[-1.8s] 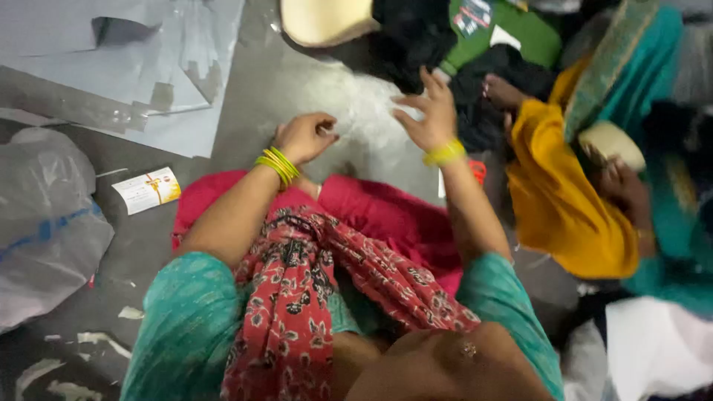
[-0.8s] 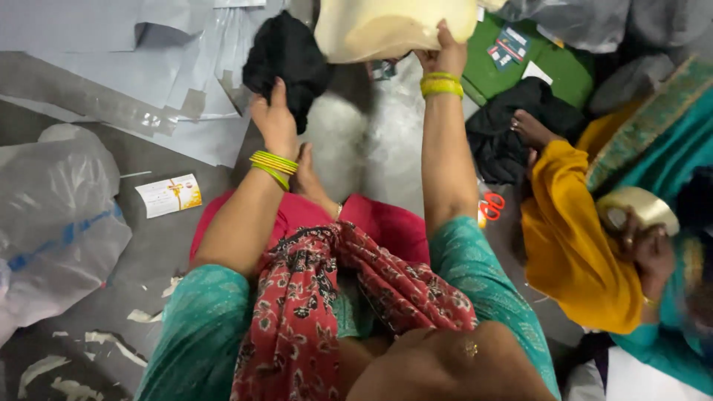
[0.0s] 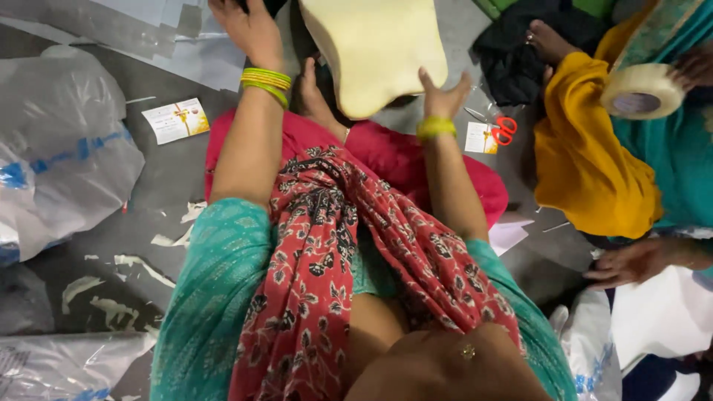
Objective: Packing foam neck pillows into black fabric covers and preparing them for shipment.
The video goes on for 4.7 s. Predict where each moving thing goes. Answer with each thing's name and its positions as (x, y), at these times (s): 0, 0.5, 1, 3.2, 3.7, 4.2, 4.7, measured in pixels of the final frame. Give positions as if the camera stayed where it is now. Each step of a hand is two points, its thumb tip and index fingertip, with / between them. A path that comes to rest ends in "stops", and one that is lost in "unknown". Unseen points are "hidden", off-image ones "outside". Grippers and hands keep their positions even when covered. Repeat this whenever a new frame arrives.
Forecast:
cream foam neck pillow: (377, 47) (445, 7) (391, 53) (436, 70) stops
black fabric pillow cover: (258, 6) (265, 5) outside (276, 22) (369, 76) (406, 106) (406, 106)
left hand: outside outside outside outside (442, 54)/(449, 50) (461, 258)/(477, 257) (427, 257)/(452, 234)
right hand: (423, 74)/(453, 79) (462, 28)/(475, 1) (394, 111)/(396, 102) (372, 65)/(403, 11) (446, 73)/(431, 60) (416, 115)/(430, 111) (415, 122)/(429, 114)

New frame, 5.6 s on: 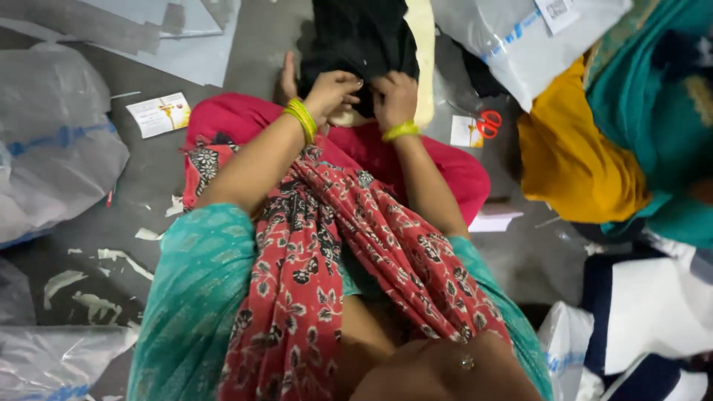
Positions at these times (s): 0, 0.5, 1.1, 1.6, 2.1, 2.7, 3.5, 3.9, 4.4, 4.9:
black fabric pillow cover: (360, 47) (359, 51) (364, 117) (352, 75) (348, 85) (359, 78) (375, 80) (370, 120) (353, 106) (360, 113)
left hand: (361, 81)/(359, 83) (366, 77)/(362, 76) (392, 75)/(374, 80) (386, 73)/(374, 76) (368, 74)/(358, 73) (328, 58)/(324, 40) (365, 95)/(375, 51) (361, 92)/(382, 80) (339, 78)/(351, 42) (362, 72)/(363, 71)
right hand: (376, 90)/(373, 81) (380, 73)/(382, 67) (403, 77)/(405, 78) (404, 78)/(404, 75) (379, 73)/(380, 73) (434, 68)/(434, 48) (403, 69)/(405, 62) (403, 81)/(404, 57) (393, 87)/(392, 58) (411, 90)/(407, 71)

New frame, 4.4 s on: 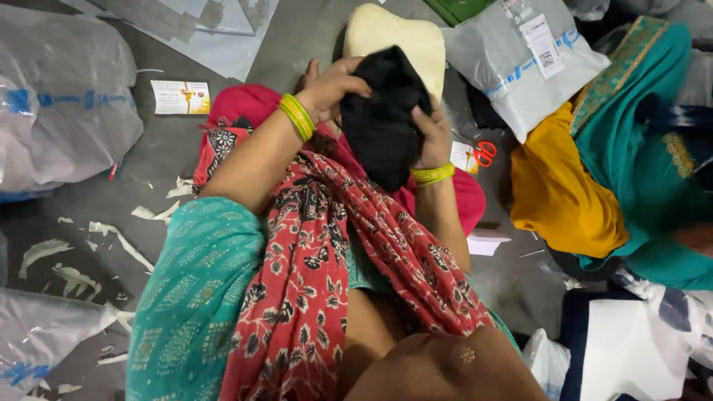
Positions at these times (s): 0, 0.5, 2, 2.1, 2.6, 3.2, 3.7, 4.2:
black fabric pillow cover: (385, 115) (390, 123) (421, 87) (425, 88) (446, 114) (420, 116) (440, 95) (390, 125)
left hand: (366, 95)/(380, 66) (391, 90)/(391, 91) (402, 132)/(404, 100) (389, 128)/(399, 100) (386, 144)/(406, 125) (393, 93)/(403, 87) (422, 151)/(410, 121) (396, 100)/(395, 104)
right hand: (414, 109)/(416, 85) (424, 118)/(423, 101) (446, 133)/(445, 141) (416, 132)/(417, 107) (424, 104)/(422, 87) (400, 120)/(399, 111) (399, 131)/(402, 125) (399, 128)/(409, 141)

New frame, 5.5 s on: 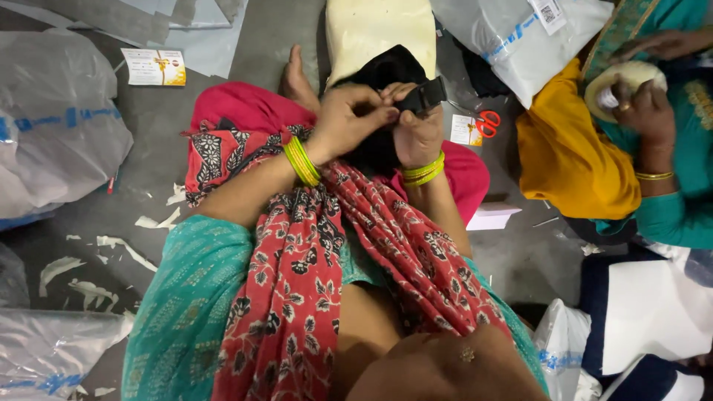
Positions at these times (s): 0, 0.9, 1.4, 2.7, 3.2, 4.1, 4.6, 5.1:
black fabric pillow cover: (381, 95) (358, 87) (345, 87) (363, 89) (360, 112) (377, 70) (403, 56) (405, 42)
left hand: (388, 108)/(379, 116) (379, 109)/(394, 101) (387, 127)/(380, 109) (378, 109)/(373, 112) (385, 99)/(376, 110) (371, 64)/(354, 50) unknown
right hand: (404, 115)/(401, 97) (391, 117)/(383, 110) (386, 106)/(390, 99) (385, 115)/(386, 97) (370, 134)/(360, 125) (412, 89)/(432, 69) (481, 19)/outside (450, 90)/(463, 74)

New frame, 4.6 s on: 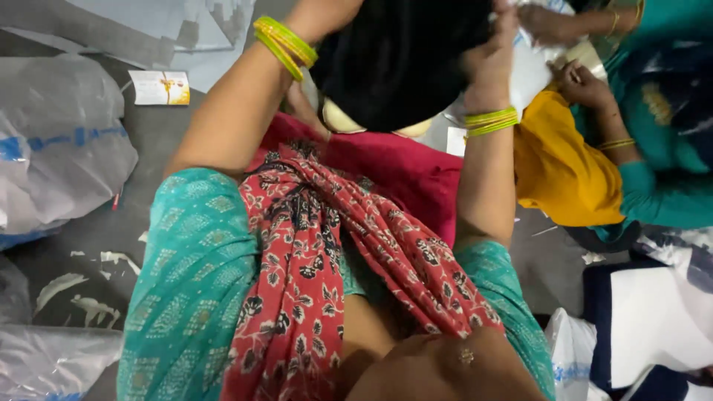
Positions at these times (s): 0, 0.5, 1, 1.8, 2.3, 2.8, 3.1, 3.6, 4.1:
black fabric pillow cover: (399, 58) (401, 44) (376, 72) (355, 70) (351, 65) (355, 63) (362, 78) (375, 79) (368, 89)
right hand: (476, 22)/outside (445, 91)/(458, 76) (397, 108)/(383, 89) (401, 117)/(401, 86) (391, 107)/(391, 77) (413, 68)/(411, 69) (400, 80)/(415, 71) (427, 86)/(436, 86) (390, 87)/(398, 71)

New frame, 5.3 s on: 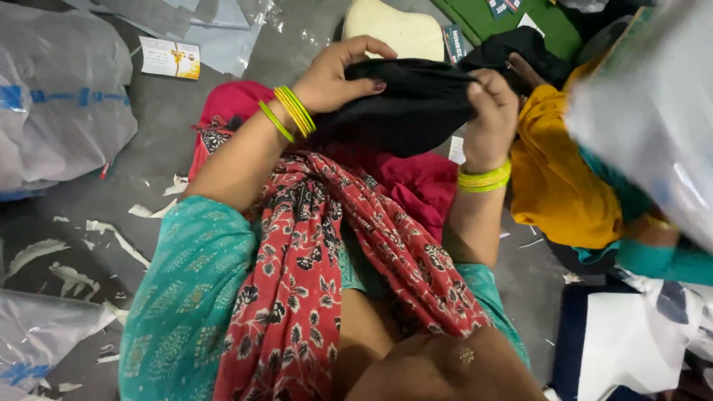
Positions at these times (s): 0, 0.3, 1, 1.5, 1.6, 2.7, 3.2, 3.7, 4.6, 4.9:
black fabric pillow cover: (399, 105) (407, 104) (384, 112) (399, 114) (397, 115) (372, 124) (380, 107) (412, 96) (397, 81) (397, 81)
left hand: (376, 92)/(389, 55) (363, 92)/(380, 59) (374, 42)/(380, 30) (401, 83)/(388, 80) (398, 93)/(391, 84) (387, 65)/(387, 70) (385, 74)/(386, 62) unknown
right hand: (474, 89)/(470, 88) (506, 86)/(502, 80) (428, 91)/(435, 88) (437, 89)/(442, 82) (435, 90)/(437, 86) (412, 93)/(406, 96) (391, 136)/(394, 98) (455, 80)/(482, 76) (356, 139)/(342, 109) (321, 189)/(301, 133)

